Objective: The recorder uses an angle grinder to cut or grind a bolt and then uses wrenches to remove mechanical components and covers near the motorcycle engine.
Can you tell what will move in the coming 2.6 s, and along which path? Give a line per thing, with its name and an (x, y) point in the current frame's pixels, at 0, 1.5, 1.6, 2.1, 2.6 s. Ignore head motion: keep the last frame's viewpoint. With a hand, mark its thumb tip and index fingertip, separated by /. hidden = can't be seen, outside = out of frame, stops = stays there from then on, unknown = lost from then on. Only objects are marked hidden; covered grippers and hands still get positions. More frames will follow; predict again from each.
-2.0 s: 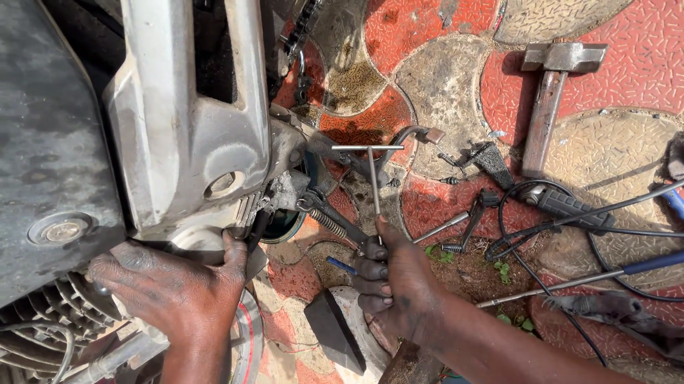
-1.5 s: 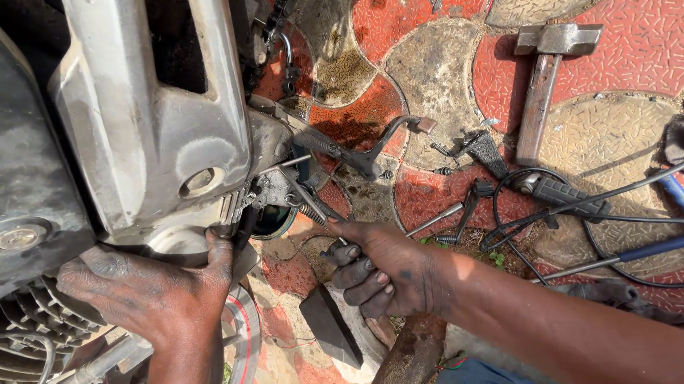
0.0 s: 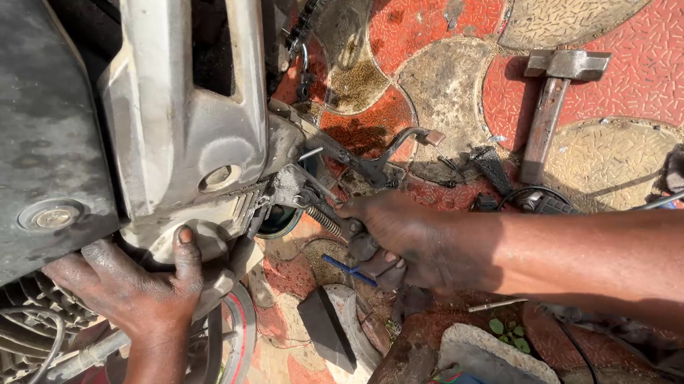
steel T-handle socket wrench: (324, 190) (321, 199) (315, 199) (321, 195) (403, 167)
left hand: (185, 230)/(84, 210) (146, 239)/(52, 224) (141, 240)/(48, 226) (139, 238)/(58, 224) (186, 234)/(134, 227)
right hand: (337, 212)/(355, 236) (347, 260)/(361, 246) (347, 262)/(361, 252) (380, 239)/(371, 220) (462, 209)/(464, 196)

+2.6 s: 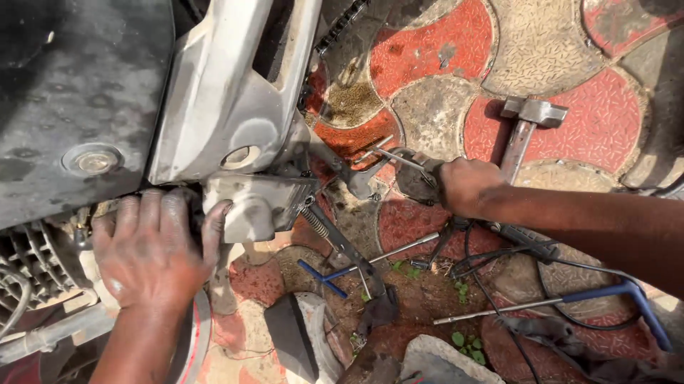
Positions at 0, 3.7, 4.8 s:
steel T-handle socket wrench: (406, 162) (245, 234) hidden
right hand: (457, 200)/(459, 189) (270, 219)/(282, 208) (238, 185)/(236, 200)

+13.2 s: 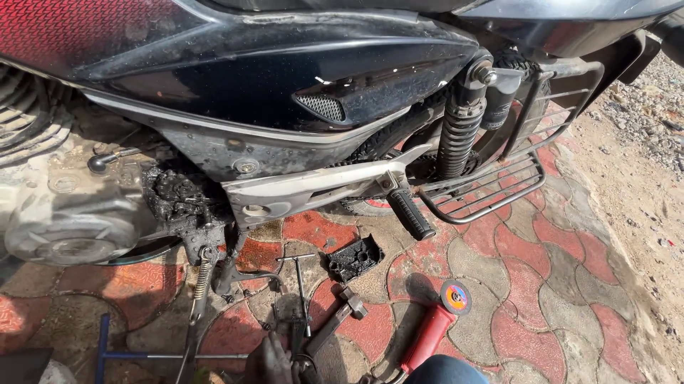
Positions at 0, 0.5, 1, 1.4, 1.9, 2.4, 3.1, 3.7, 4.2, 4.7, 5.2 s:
grey-brown cloth rag: hidden hidden outside outside hidden hidden hidden outside outside (337, 382) outside

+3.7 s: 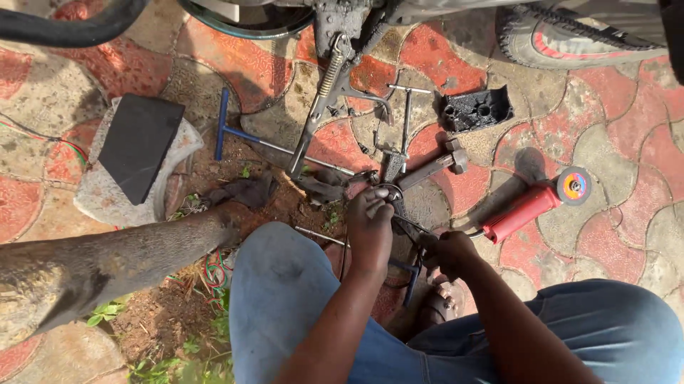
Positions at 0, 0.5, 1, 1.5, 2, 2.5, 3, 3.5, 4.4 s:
grey-brown cloth rag: (432, 250) (431, 221) (453, 175) (505, 201) (527, 241) (500, 164) (593, 133) (506, 110) (450, 197)
left hand: (389, 201)/(378, 185) (403, 226)/(402, 212) (470, 225)/(472, 202) (434, 163)/(444, 108) (496, 160)/(466, 117) (444, 162)/(421, 122) (509, 180)/(484, 145) (397, 113)/(400, 100) (443, 194)/(428, 174)
right hand: (430, 239)/(435, 247) (451, 196)/(444, 200) (459, 179)/(442, 183) (455, 182)/(442, 163) (439, 165)/(427, 153) (479, 122)/(457, 131) (514, 115)/(468, 110) (418, 160)/(387, 150) (398, 210)/(411, 201)

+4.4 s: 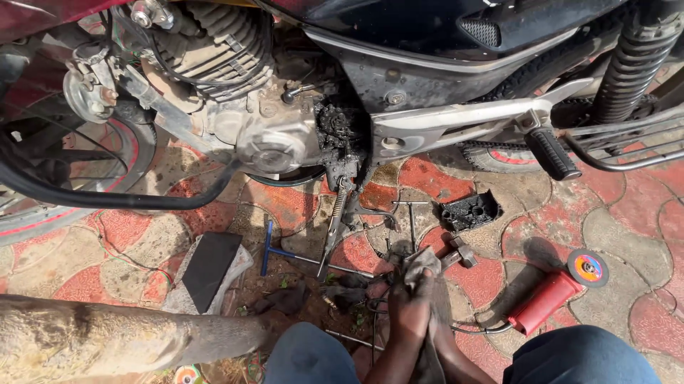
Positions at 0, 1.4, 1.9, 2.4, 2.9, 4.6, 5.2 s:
grey-brown cloth rag: (423, 272) (407, 334) (438, 333) (414, 302) (419, 265) hidden hidden
red angle grinder: (550, 297) (550, 297) (550, 297) (550, 297) (550, 297) (416, 261) (391, 275)
left hand: (432, 276)/(423, 261) (394, 287)/(406, 310) (415, 306)/(425, 292) (377, 279)/(406, 275) (408, 272)/(436, 265) unknown

